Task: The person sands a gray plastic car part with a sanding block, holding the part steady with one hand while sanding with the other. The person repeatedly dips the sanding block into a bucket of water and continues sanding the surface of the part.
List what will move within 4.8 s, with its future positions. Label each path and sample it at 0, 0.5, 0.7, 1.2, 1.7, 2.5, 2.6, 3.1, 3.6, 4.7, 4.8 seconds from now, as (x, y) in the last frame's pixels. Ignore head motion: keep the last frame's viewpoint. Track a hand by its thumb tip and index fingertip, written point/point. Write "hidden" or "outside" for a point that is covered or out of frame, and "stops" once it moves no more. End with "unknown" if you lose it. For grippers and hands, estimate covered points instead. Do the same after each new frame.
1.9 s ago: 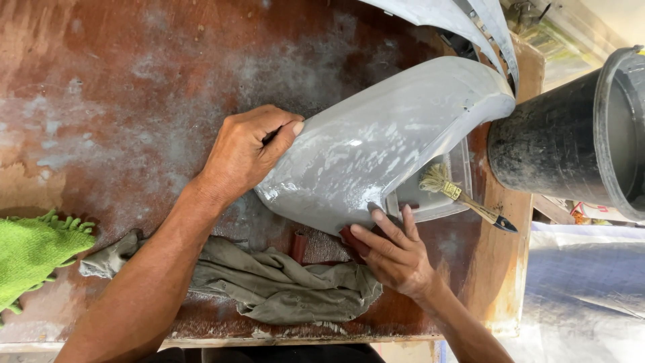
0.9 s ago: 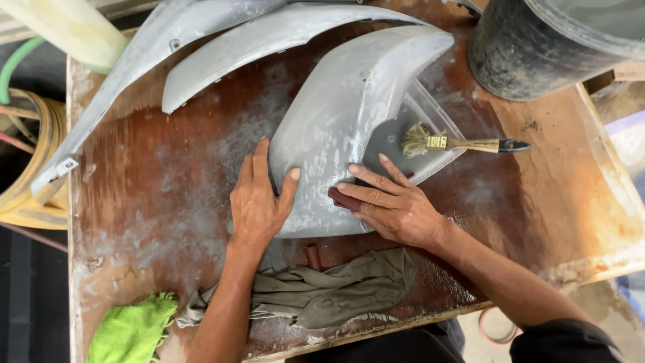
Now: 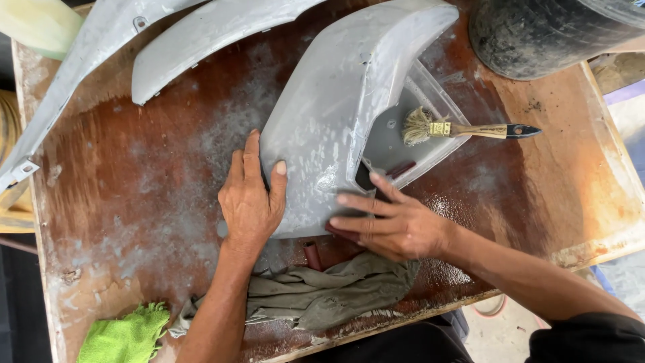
gray plastic body panel: (338, 113) (336, 116) (336, 116) (334, 117) (331, 118) (332, 123) (331, 122) (327, 123) (324, 124) (308, 131) (309, 130)
dark red sanding block: (343, 230) (340, 210) (339, 196) (325, 230) (323, 217) (320, 220) (330, 185) (329, 164) (334, 135) (334, 95) (343, 73)
left hand: (280, 164)/(257, 131) (278, 165)/(256, 131) (279, 163)/(251, 134) (279, 164)/(252, 135) (278, 165)/(250, 136) (276, 167)/(249, 137) (276, 168)/(249, 138) (273, 170)/(247, 140) (272, 170)/(248, 141) (255, 166)/(244, 141) (255, 165)/(244, 141)
right hand: (357, 236)/(352, 237) (353, 218)/(343, 216) (353, 199)/(346, 211) (341, 233)/(317, 222) (335, 212)/(325, 224) (331, 221)/(324, 232) (341, 181)/(323, 190) (343, 167)/(319, 171) (343, 143)/(318, 140) (336, 106)/(333, 130) (350, 91)/(340, 92)

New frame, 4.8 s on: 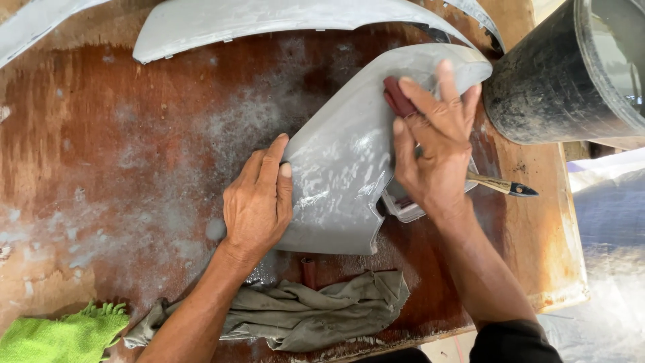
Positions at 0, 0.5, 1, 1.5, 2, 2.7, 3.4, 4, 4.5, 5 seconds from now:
gray plastic body panel: (358, 143) (363, 143) (389, 140) (426, 122) (354, 109) (350, 112) (401, 119) (380, 121) stops
dark red sanding block: (399, 97) (453, 88) (490, 108) (487, 126) hidden hidden (468, 133) (412, 140) (392, 165) (390, 164)
left hand: (285, 166)/(279, 137) (288, 168)/(285, 137) (308, 167)/(309, 129) (414, 178)/(433, 137) (440, 183)/(402, 167) (427, 197)/(406, 165) (392, 91)/(385, 36) (371, 96)/(352, 55) stops
right hand: (399, 115)/(390, 113) (450, 112)/(440, 92) (490, 136)/(476, 107) (500, 121)/(473, 131) (413, 150)/(413, 147) (408, 142)/(411, 137) (463, 152)/(460, 152) (408, 151)/(407, 138) (389, 177)/(382, 166) (389, 176)/(384, 165)

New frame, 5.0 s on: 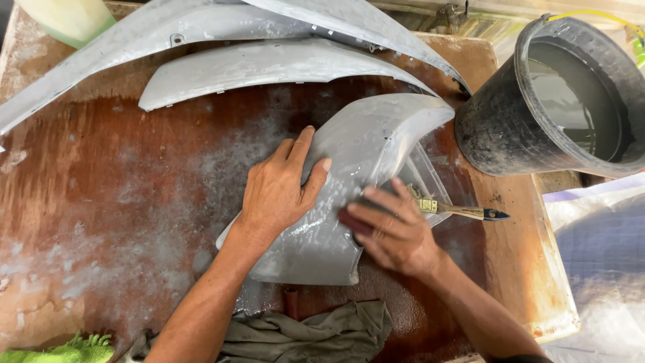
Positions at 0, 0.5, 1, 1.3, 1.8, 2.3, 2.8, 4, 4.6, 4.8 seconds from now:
dark red sanding block: (355, 220) (361, 195) (364, 172) (351, 188) (355, 180) (360, 161) (403, 122) (379, 115) (380, 104) (347, 118)
left hand: (325, 162)/(310, 130) (317, 158)/(311, 129) (312, 156)/(311, 128) stops
right hand: (355, 231)/(349, 221) (360, 208)/(351, 194) (363, 185)/(359, 176) (349, 201)/(343, 190) (355, 190)/(347, 182) (357, 170)/(351, 166) (399, 132)/(391, 129) (377, 127)/(370, 128) (376, 120)/(373, 129) (347, 131)/(346, 140)

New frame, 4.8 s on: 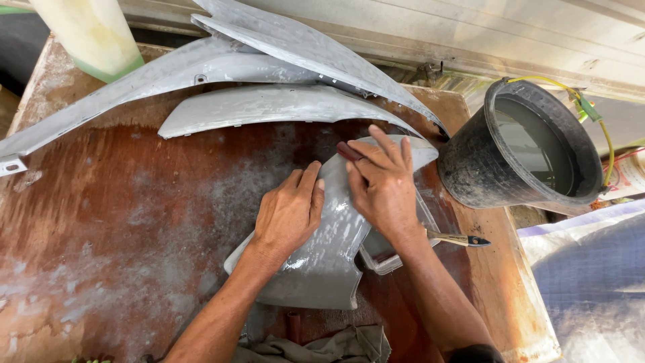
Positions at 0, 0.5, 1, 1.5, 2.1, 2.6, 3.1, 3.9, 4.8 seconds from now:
dark red sanding block: (350, 152) (359, 142) (380, 138) (377, 160) (336, 196) (331, 193) (334, 197) (363, 205) (374, 196)
left hand: (318, 183)/(317, 163) (317, 183)/(317, 164) (318, 184)/(317, 163) (315, 182)/(317, 163) (307, 181)/(316, 158) (306, 180)/(315, 157) (308, 180)/(317, 159) (326, 188)/(315, 164) (322, 184)/(319, 166)
right hand: (350, 162)/(348, 171) (360, 153)/(359, 162) (376, 149)/(373, 155) (375, 169)/(369, 172) (337, 210)/(331, 200) (332, 203)/(327, 196) (334, 209)/(330, 204) (362, 220)/(355, 206) (376, 208)/(369, 196)

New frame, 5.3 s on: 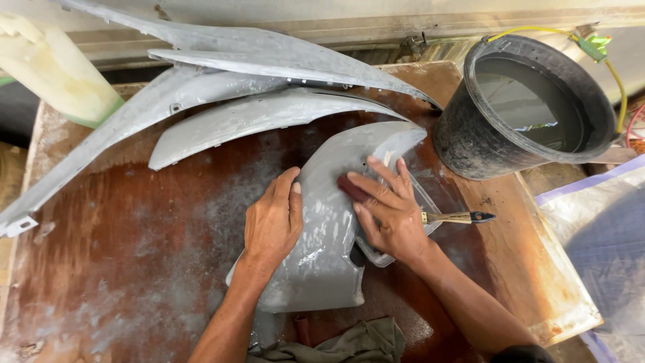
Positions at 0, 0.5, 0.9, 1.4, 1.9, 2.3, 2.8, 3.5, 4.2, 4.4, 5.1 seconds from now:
gray plastic body panel: (324, 210) (326, 206) (328, 208) (318, 212) (313, 211) (318, 210) (317, 213) (313, 219) (324, 214) stops
dark red sanding block: (353, 188) (351, 181) (353, 189) (341, 193) (320, 204) (309, 220) (298, 219) (319, 193) (264, 266) (292, 225) (263, 271)
left hand: (295, 187)/(297, 170) (294, 183)/(298, 169) (297, 187)/(306, 172) (299, 188)/(305, 184) (287, 182)/(302, 184) stops
right hand: (356, 203)/(347, 191) (355, 193)/(348, 186) (356, 202)/(353, 195) (342, 206)/(343, 200) (324, 217)/(328, 215) (318, 231)/(312, 221) (307, 230)/(302, 224) (322, 205)/(321, 202) (275, 277)/(264, 267) (304, 237)/(294, 233) (272, 286)/(278, 291)

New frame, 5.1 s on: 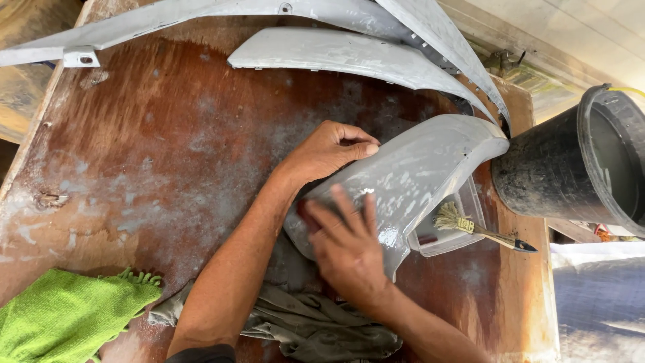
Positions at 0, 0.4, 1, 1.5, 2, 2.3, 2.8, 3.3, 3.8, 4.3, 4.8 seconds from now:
dark red sanding block: (308, 216) (352, 193) (346, 203) (350, 205) (437, 173) (441, 168) (379, 209) (374, 215) (388, 210) (394, 213) (396, 208)
left hand: (372, 153)/(375, 149) (375, 149)/(376, 148) (377, 153)/(380, 149) (375, 155)/(378, 146) (371, 186)/(377, 157) (370, 197)/(372, 164) (377, 162)/(370, 170) (374, 161)/(376, 164) stops
right hand: (313, 233)/(316, 240) (353, 208)/(351, 198) (344, 219)/(342, 207) (352, 219)/(352, 229) (422, 186)/(427, 174) (430, 177)/(432, 173) (372, 231)/(371, 205) (380, 228)/(372, 212) (390, 221)/(386, 203) (395, 223)/(389, 210) (399, 219)/(391, 202)

